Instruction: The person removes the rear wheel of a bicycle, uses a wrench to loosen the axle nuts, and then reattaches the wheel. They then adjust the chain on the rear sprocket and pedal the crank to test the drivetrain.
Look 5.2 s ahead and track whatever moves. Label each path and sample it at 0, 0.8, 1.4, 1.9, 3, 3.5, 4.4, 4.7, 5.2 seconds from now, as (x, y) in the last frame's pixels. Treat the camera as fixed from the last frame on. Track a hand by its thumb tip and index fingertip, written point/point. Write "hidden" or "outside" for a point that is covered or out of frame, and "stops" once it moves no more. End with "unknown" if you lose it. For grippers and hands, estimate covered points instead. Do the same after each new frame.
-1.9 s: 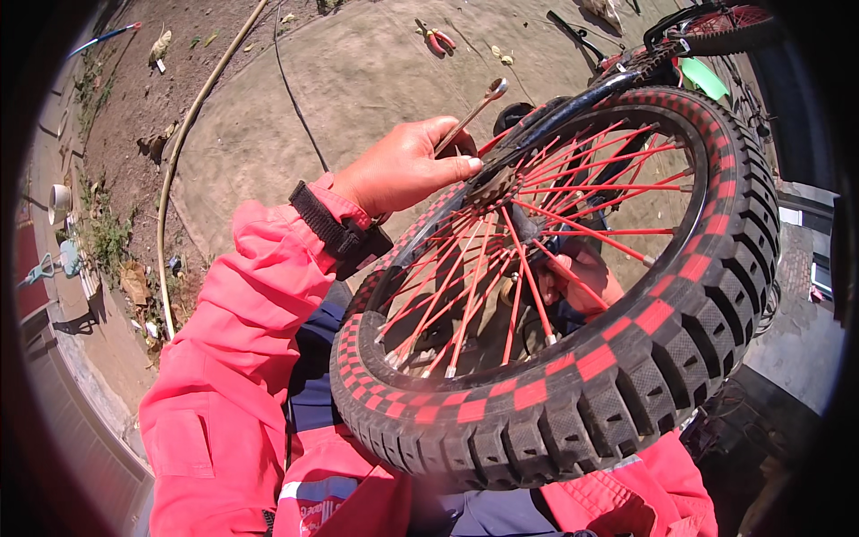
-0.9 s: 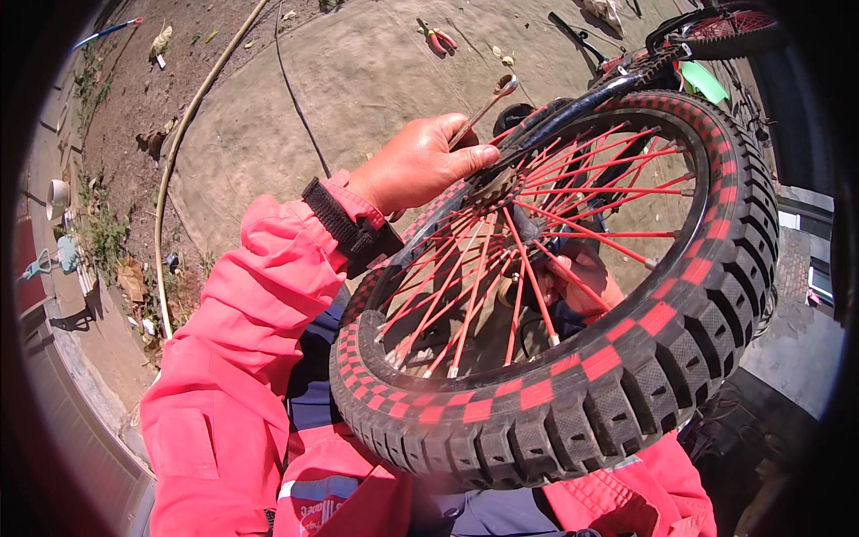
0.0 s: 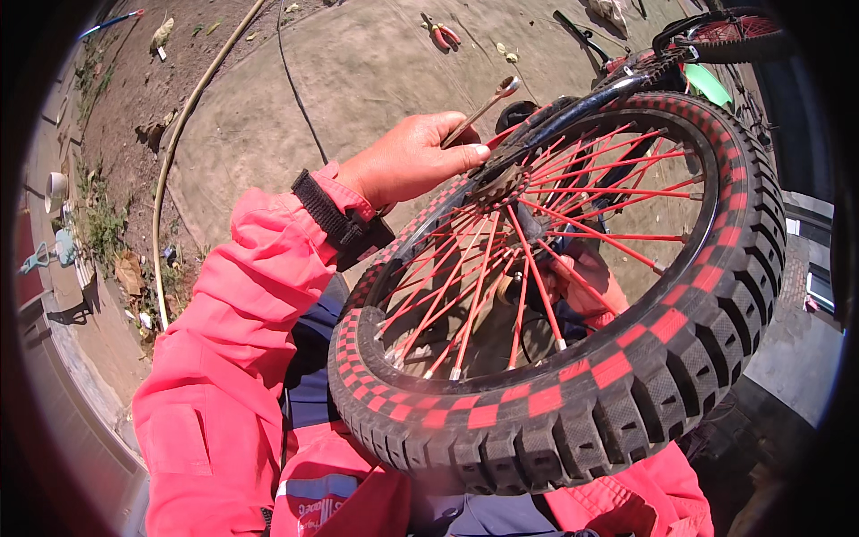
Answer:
bicycle wheel with red spokes and checkered tire: (548, 279) (548, 279) (548, 279) (548, 279) (550, 262) (564, 281) (514, 262) stops
metal combination wrench: (476, 115) (480, 114) (447, 103) (319, 139) hidden hidden hidden hidden hidden
left hand: (489, 155)/(476, 154) (491, 157)/(478, 154) (460, 127)/(438, 139) (311, 169)/(305, 162) (404, 394)/(423, 251) (335, 364)/(390, 245) (427, 124)/(442, 122) (431, 123)/(442, 129) (434, 109)/(438, 128)

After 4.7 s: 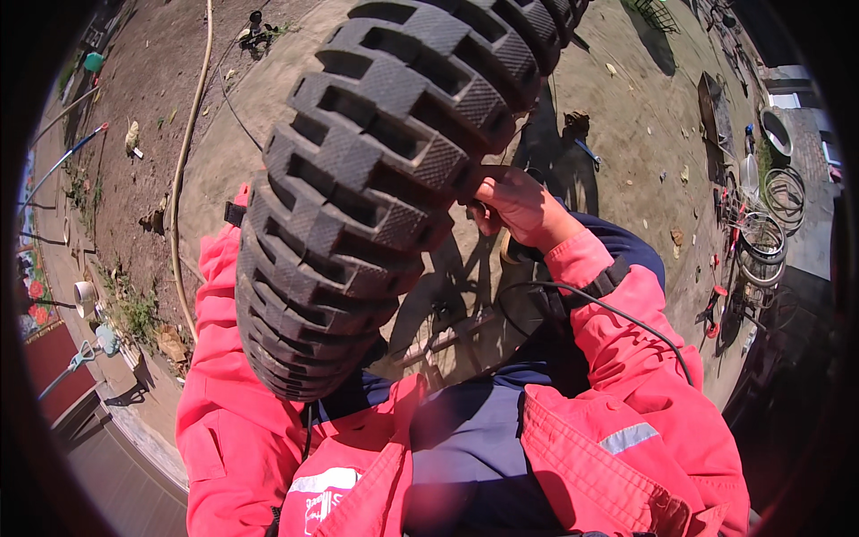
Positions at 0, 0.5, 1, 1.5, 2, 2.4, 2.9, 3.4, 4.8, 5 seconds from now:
metal combination wrench: hidden hidden (290, 208) (290, 208) (295, 209) (295, 235) (240, 282) (141, 390) (433, 223) (434, 250)
left hand: (317, 121)/(337, 121) (307, 110)/(329, 122) (247, 207)/(244, 201) (307, 264)/(300, 243) (307, 244)/(309, 244) (312, 265)/(313, 265) (240, 273)/(234, 264) (107, 399)/(119, 370) (437, 219)/(443, 213) (453, 226)/(451, 210)
right hand: (467, 183)/(465, 203) (468, 179)/(466, 199) (524, 174)/(510, 181) (546, 178)/(538, 192) (558, 178)/(549, 197) (555, 181)/(543, 200) (530, 171)/(506, 189) (470, 169)/(460, 170) (451, 171)/(440, 166) (451, 171)/(440, 170)

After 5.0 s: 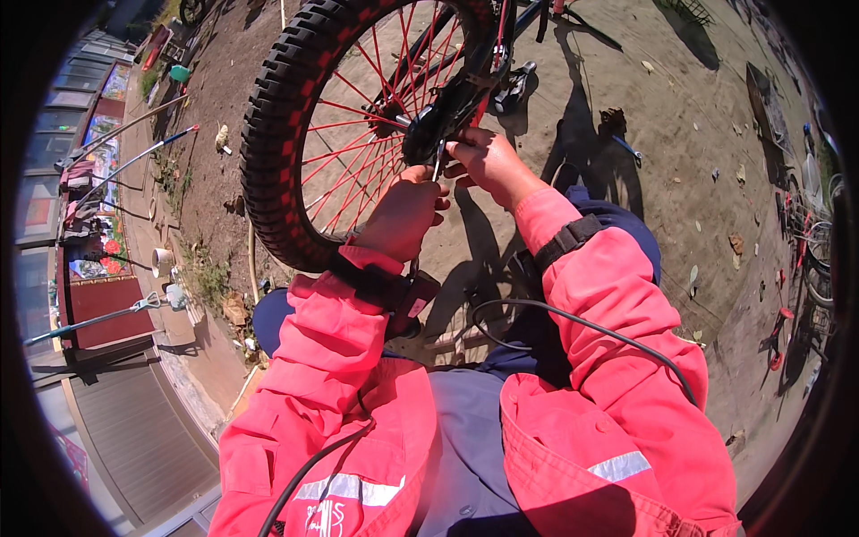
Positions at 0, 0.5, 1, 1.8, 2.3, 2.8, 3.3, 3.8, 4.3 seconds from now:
metal combination wrench: (428, 204) (421, 210) (415, 200) (411, 208) (427, 188) (451, 182) (454, 189) (284, 319) (294, 263)
left hand: (442, 183)/(447, 174) (430, 190)/(438, 173) (431, 178)/(432, 174) (425, 188)/(426, 170) (433, 191)/(435, 187) (454, 183)/(456, 175) (456, 204)/(454, 206) (328, 292)/(308, 277) (330, 248)/(282, 216)

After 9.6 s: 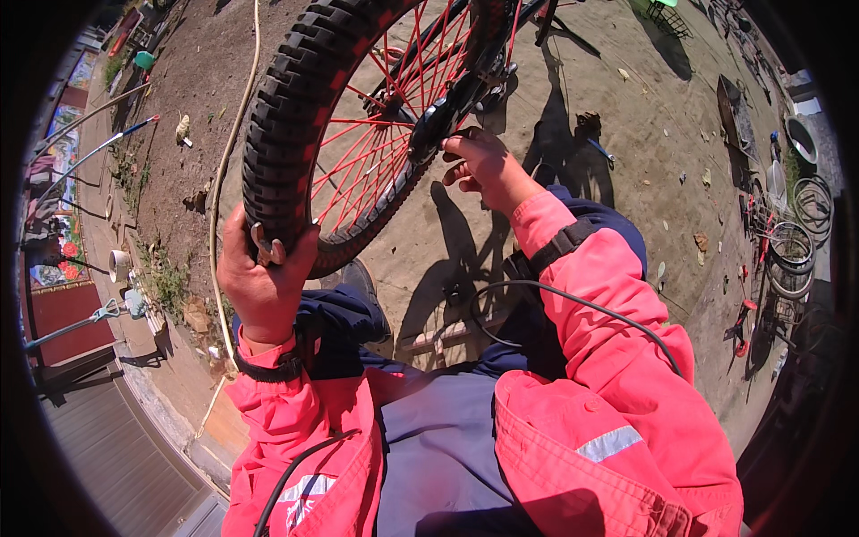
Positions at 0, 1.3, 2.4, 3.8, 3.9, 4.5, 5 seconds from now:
bicycle wheel with red spokes and checkered tire: (369, 126) (374, 121) (370, 125) (383, 214) stops
metal combination wrench: (268, 250) (265, 232) (241, 220) (316, 290) (321, 290) (326, 291) (336, 285)
left hand: (305, 234)/(262, 197) (303, 221)/(257, 175) (302, 201)/(271, 150) (339, 283)/(314, 248) (342, 282)/(316, 248) (347, 282)/(319, 250) (357, 280)/(320, 248)
right hand: (451, 132)/(445, 143) (445, 130)/(439, 134) (439, 137)/(436, 139) (428, 234)/(427, 221) (429, 237)/(428, 226) (429, 242)/(423, 231) (429, 230)/(441, 210)

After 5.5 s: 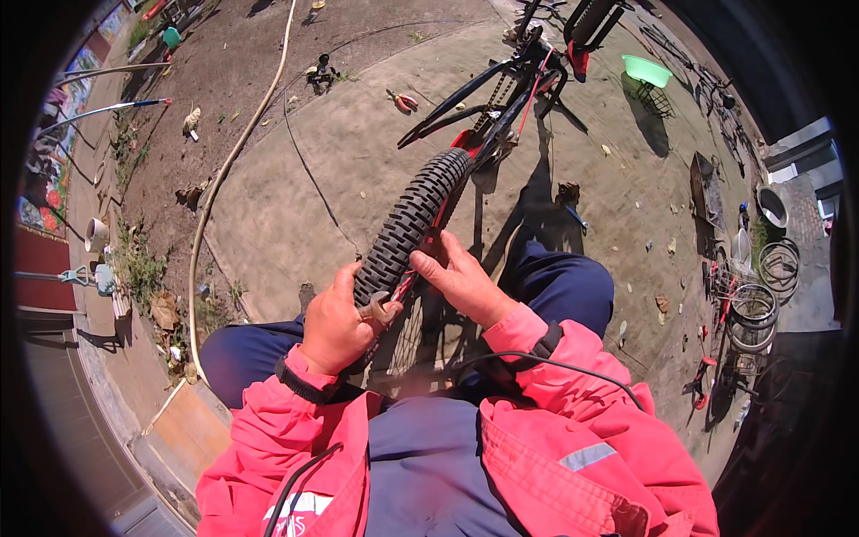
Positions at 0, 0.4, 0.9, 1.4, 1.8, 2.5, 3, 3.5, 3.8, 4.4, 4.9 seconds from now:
bicycle wheel with red spokes and checkered tire: (413, 242) (419, 245) (420, 266) (417, 262) (411, 241) (412, 224) (428, 230) (425, 234) (420, 237) (422, 226) (425, 227)
metal combination wrench: (372, 311) (388, 312) (348, 272) (321, 223) (332, 223) (339, 230) (344, 235) stops
bicycle chain: (497, 97) (497, 97) (497, 97) (497, 97) (497, 97) (497, 97) (497, 97) (499, 91) (504, 81) (502, 79) (501, 67)
left hand: (394, 305)/(362, 265) (404, 307)/(368, 268) (365, 276)/(360, 281) (317, 231)/(321, 223) (324, 229)/(331, 225) (320, 243)/(329, 237) (382, 152)/(392, 153) (503, 104)/(491, 100) (520, 91)/(507, 93) (513, 92)/(503, 98) (499, 93)/(498, 89)
right hand: (413, 256)/(419, 236) (396, 263)/(419, 233) (426, 240)/(426, 229) (428, 248)/(427, 232) (437, 250)/(434, 243) (431, 260)/(419, 249) (413, 275)/(410, 239) (409, 284)/(397, 258) (406, 294)/(410, 254) (406, 302)/(410, 253) (416, 293)/(411, 247)

